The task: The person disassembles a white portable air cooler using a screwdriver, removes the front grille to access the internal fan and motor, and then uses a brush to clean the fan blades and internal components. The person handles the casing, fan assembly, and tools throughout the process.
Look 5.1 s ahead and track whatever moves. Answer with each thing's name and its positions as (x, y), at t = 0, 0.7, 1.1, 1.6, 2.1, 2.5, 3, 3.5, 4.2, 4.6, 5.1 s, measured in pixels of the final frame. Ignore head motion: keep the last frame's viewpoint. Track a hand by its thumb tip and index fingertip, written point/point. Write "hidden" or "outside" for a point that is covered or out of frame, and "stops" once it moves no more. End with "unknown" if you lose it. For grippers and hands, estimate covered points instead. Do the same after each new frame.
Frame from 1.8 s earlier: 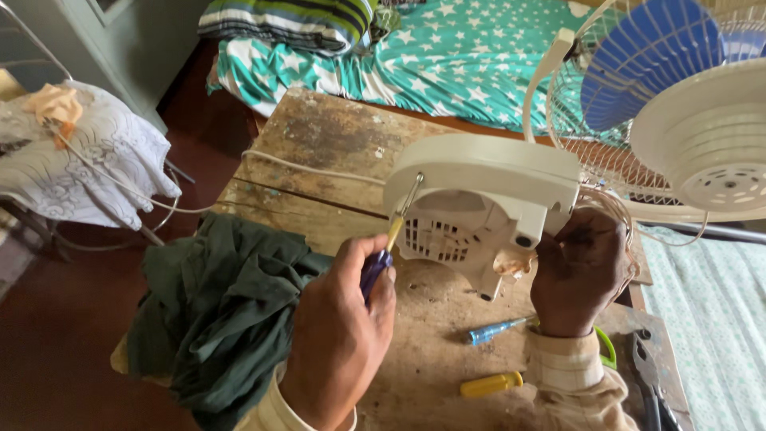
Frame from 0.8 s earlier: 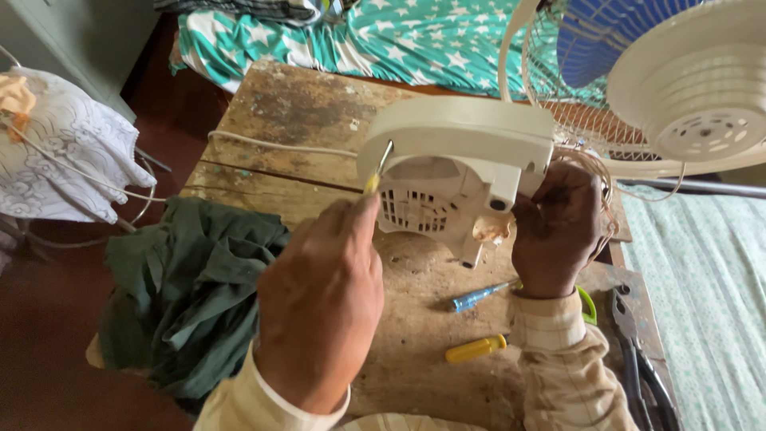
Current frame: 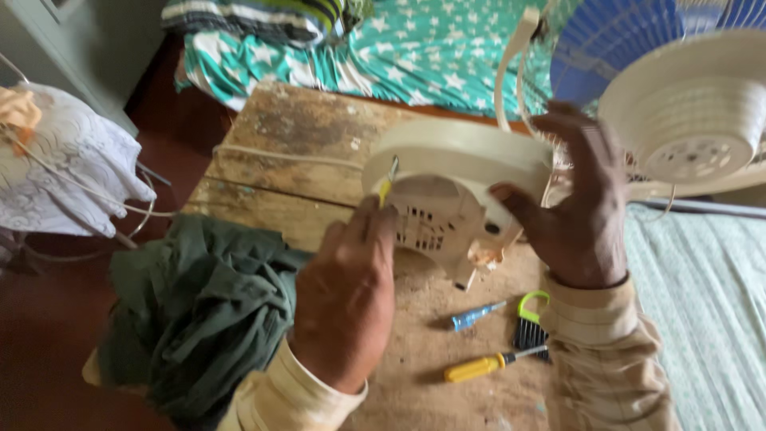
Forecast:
purple-handled screwdriver with yellow shaft: (385, 189) (392, 233) (397, 234) (391, 227) (408, 216) (427, 185) (421, 188) (448, 165) (447, 156) (438, 162) (435, 162)
white air cooler body with motor: (452, 210) (452, 220) (456, 221) (456, 215) (468, 211) (475, 217) (465, 215) (486, 220) (479, 207) stops
white front cover with grille: (467, 135) (451, 152) (456, 153) (456, 150) (461, 135) (469, 131) (460, 129) (477, 126) (478, 117) stops
left hand: (378, 243)/(379, 204) (400, 258)/(385, 231) (402, 260)/(394, 244) (386, 245)/(375, 238) (411, 248)/(394, 229) (417, 242)/(411, 198) (426, 204)/(423, 204) (429, 203)/(429, 180) (437, 203)/(426, 178) (434, 205)/(421, 177) (438, 202)/(412, 184)
right hand: (490, 192)/(539, 128) (473, 223)/(494, 147) (476, 224)/(489, 147) (471, 219)/(496, 140) (492, 204)/(496, 128) (488, 194)/(462, 140) (492, 181)/(452, 139) (500, 165)/(460, 137) (499, 163)/(460, 130) (496, 166)/(458, 131) (496, 170)/(454, 134)

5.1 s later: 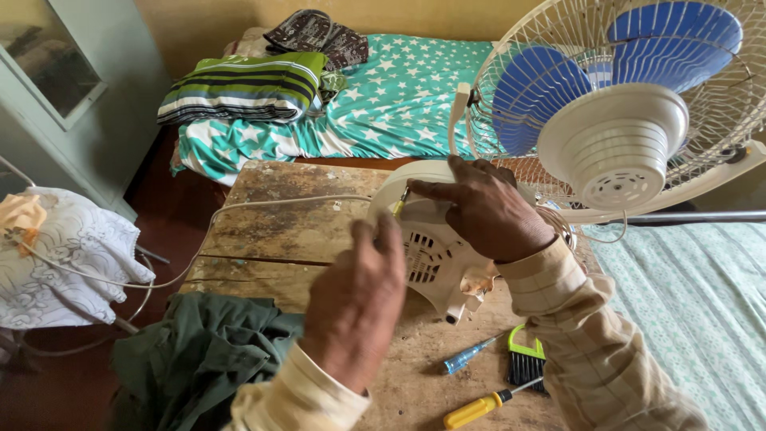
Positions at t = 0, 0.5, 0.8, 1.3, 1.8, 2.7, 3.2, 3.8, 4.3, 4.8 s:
purple-handled screwdriver with yellow shaft: (395, 213) (386, 230) (389, 234) (387, 237) (385, 239) (384, 237) (379, 238) (379, 251) (346, 299) (385, 312)
white air cooler body with motor: (440, 248) (438, 249) (435, 250) (438, 250) (437, 248) (433, 249) (432, 249) (429, 251) (435, 232) (440, 225)
white front cover with grille: (425, 170) (419, 173) (420, 173) (424, 171) (423, 172) (416, 172) (411, 173) (409, 174) (408, 162) (415, 155)
left hand: (402, 248)/(378, 234) (406, 259)/(370, 225) (386, 241)/(393, 248) (379, 241)/(390, 261) (372, 249)/(383, 256) (387, 260)/(369, 262) (388, 263)/(361, 264) (358, 255)/(381, 268) (338, 325)/(342, 328) (384, 335)/(370, 328)
right hand: (453, 210)/(411, 184) (451, 215)/(408, 188) (449, 219)/(406, 192) (447, 217)/(404, 189) (449, 220)/(406, 190) (448, 223)/(416, 178) (446, 221)/(414, 178) (444, 220)/(410, 178) (452, 187)/(421, 151) (463, 177)/(433, 142)

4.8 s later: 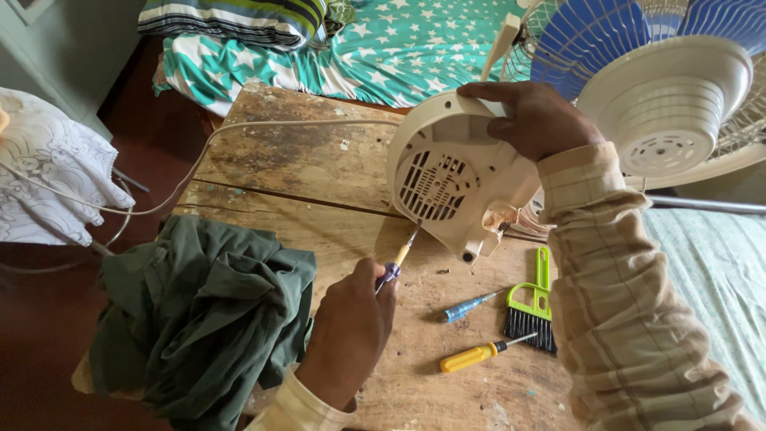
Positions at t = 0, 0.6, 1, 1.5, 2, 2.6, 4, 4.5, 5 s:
purple-handled screwdriver with yellow shaft: (397, 262) (359, 256) (336, 240) (341, 242) (331, 262) (316, 260) hidden hidden hidden
white air cooler body with motor: (461, 180) (475, 178) (444, 210) (411, 245) (381, 288) (430, 271) (418, 270) stops
white front cover with grille: (445, 99) (440, 105) (417, 139) (436, 197) (436, 230) (433, 232) (425, 233) (429, 225) (436, 165)
left hand: (395, 285)/(380, 277) (361, 273)/(346, 281) (344, 259)/(329, 236) (355, 262)/(334, 238) (328, 229)/(342, 220) (341, 287)/(348, 283) (457, 308)/(402, 223) (455, 296)/(405, 221) (465, 240)/(404, 154)
right hand: (494, 129)/(467, 87) (502, 131)/(477, 93) (464, 177)/(440, 133) (423, 239)/(389, 198) (406, 304)/(403, 245) (379, 315)/(370, 276) (472, 276)/(477, 211) (472, 275)/(485, 205) (492, 216)/(512, 146)

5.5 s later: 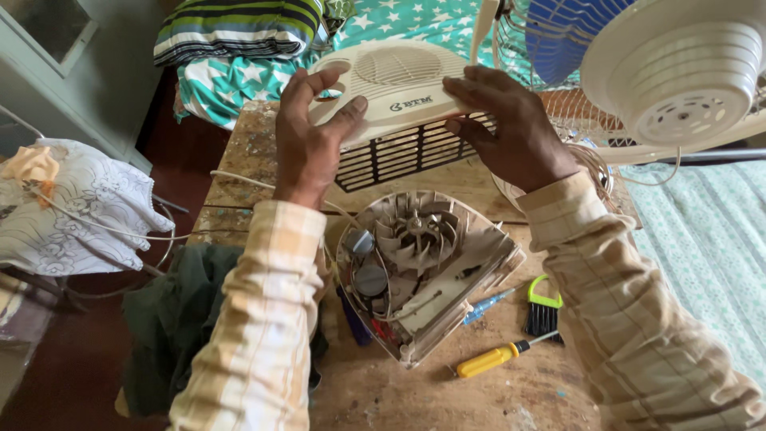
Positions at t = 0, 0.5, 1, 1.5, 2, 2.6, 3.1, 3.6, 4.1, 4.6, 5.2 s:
white front cover with grille: (401, 108) (390, 130) (391, 141) stops
round beige fan impeller: (416, 230) (416, 230) (416, 230) (416, 230) (419, 223) (423, 220) (421, 219) (437, 229) (438, 230) (421, 225) (431, 228)
left hand: (361, 98)/(346, 77) (356, 123)/(342, 115) (348, 134)/(334, 131) (384, 220)/(379, 204) (386, 262)/(388, 250) (386, 239)/(383, 218) (386, 224)/(389, 208) (420, 205)/(428, 195) (416, 200)/(428, 192) (387, 208)/(398, 201) (419, 208)/(431, 209)
right hand: (447, 123)/(446, 82) (453, 148)/(427, 123) (451, 161)/(435, 136) (453, 234)/(451, 209) (472, 232)/(451, 208) (437, 251)/(441, 216) (445, 246)/(440, 211) (446, 257)/(445, 217) (444, 256)/(444, 222) (441, 256)/(441, 215) (444, 255)/(442, 215)

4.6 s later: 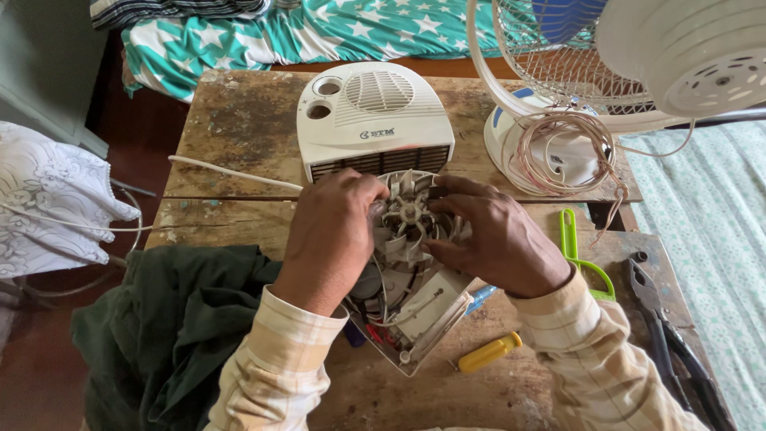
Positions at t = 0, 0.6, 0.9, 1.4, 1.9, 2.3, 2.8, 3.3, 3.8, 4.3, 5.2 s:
left hand: (370, 200)/(382, 191) (406, 196)/(419, 197) (409, 192)/(413, 199) (389, 203)/(387, 203) (349, 229)/(352, 216) (345, 237)/(349, 215) (326, 232)/(328, 208) (310, 243)/(305, 216) (290, 249)/(286, 225) (252, 257)/(238, 232) (263, 308)/(250, 292)
right hand: (432, 249)/(431, 204) (436, 248)/(432, 204) (434, 247)/(434, 205) (436, 242)/(431, 200) (444, 229)/(417, 195) (460, 211)/(428, 199) (472, 213)/(448, 188) (489, 210)/(475, 189) (529, 228)/(518, 205) (573, 252)/(569, 231) (518, 259)/(508, 228)

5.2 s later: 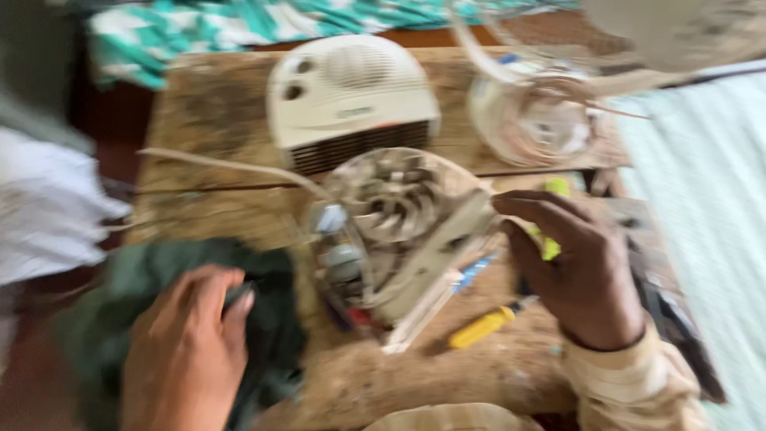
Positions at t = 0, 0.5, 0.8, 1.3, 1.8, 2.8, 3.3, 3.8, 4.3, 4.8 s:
white air cooler body with motor: (397, 242) (397, 242) (397, 242) (397, 242) (389, 226) (379, 217) (378, 217) (377, 217) (373, 215) (379, 218)
lime green brush with black bristles: (551, 239) (551, 239) (546, 250) (599, 235) (401, 127) (410, 144) (413, 127) (394, 117) (401, 86) (418, 120)
left hand: (245, 300)/(230, 283) (288, 261)/(278, 257) (310, 285)/(295, 259) (324, 280)/(308, 252) (429, 265)/(377, 215) (437, 267)/(374, 211) (434, 270)/(374, 215) (434, 268)/(372, 215) (429, 265)/(368, 210) (403, 248)/(364, 203)
right hand: (509, 236)/(498, 204) (566, 213)/(571, 204) (542, 224)/(563, 203) (625, 210)/(625, 205) (423, 113)/(423, 92) (426, 119)/(414, 120) (422, 103)/(414, 95) (390, 117)/(383, 81) (410, 89)/(404, 71) (431, 117)/(419, 108)

